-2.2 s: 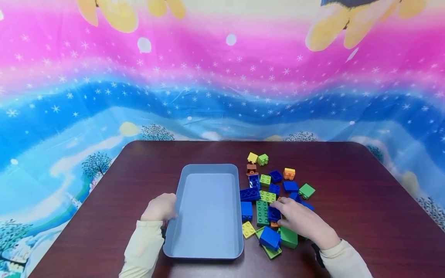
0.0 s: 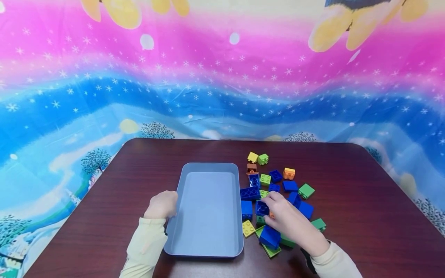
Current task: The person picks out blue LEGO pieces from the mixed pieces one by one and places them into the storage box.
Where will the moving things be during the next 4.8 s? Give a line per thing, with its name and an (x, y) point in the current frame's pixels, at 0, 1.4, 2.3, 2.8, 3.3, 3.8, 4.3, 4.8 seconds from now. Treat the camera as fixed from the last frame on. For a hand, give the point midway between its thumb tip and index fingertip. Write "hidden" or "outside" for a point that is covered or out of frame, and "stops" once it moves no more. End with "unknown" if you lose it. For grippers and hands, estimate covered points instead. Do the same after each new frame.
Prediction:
dark blue flat square brick: (263, 208) (239, 217) (221, 226) (208, 236) (200, 242) stops
right hand: (264, 211) (240, 220) (222, 229) (209, 239) (201, 244) (200, 243) (201, 244) (205, 239)

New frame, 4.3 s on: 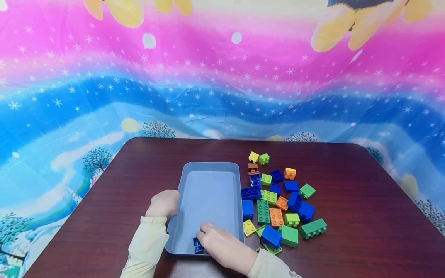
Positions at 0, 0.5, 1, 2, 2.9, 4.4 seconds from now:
right hand: (202, 243) (206, 239) (217, 232) (242, 228) (261, 229) (266, 238)

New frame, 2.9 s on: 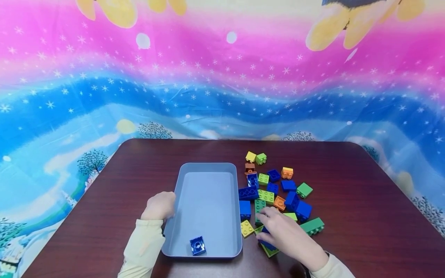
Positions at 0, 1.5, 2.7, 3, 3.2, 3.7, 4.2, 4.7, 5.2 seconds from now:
blue tall square brick: (268, 239) (266, 235) (254, 228) (247, 226) (243, 225) (235, 227) (225, 229) (214, 230) (209, 232)
right hand: (258, 229) (264, 238) (253, 225) (246, 224) (241, 223) (234, 226) (224, 229) (211, 231) (206, 232)

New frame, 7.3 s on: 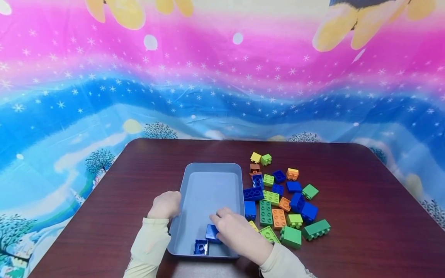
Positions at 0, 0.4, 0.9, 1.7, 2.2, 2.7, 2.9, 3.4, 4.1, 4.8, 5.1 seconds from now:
blue tall square brick: (250, 210) (250, 210) (250, 210) (250, 210) (249, 208) (249, 208) (249, 208) (249, 209) (250, 208) (253, 203) (253, 201)
right hand: (214, 228) (219, 224) (230, 214) (247, 208) (248, 210) (248, 209) (249, 210) (250, 210) (251, 208) (253, 203) (253, 201)

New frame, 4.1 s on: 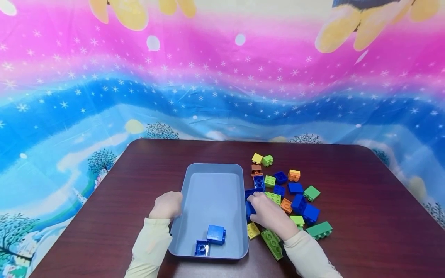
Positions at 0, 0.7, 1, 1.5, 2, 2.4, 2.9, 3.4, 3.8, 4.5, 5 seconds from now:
blue tall square brick: (251, 209) (255, 204) (255, 202) (252, 201) (244, 203) (242, 204) (235, 207) (228, 210) (223, 214) stops
right hand: (252, 209) (254, 204) (255, 202) (253, 201) (244, 203) (241, 204) (234, 208) (228, 210) (224, 214) stops

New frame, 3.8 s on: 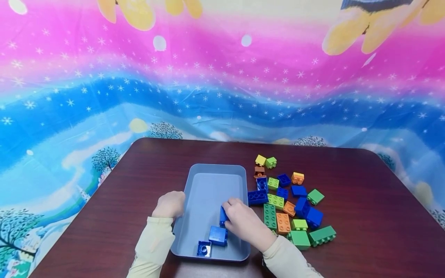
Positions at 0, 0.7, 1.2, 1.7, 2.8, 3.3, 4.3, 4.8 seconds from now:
right hand: (226, 216) (224, 218) (224, 217) (227, 212) (242, 207) (246, 206) (253, 205) (257, 205)

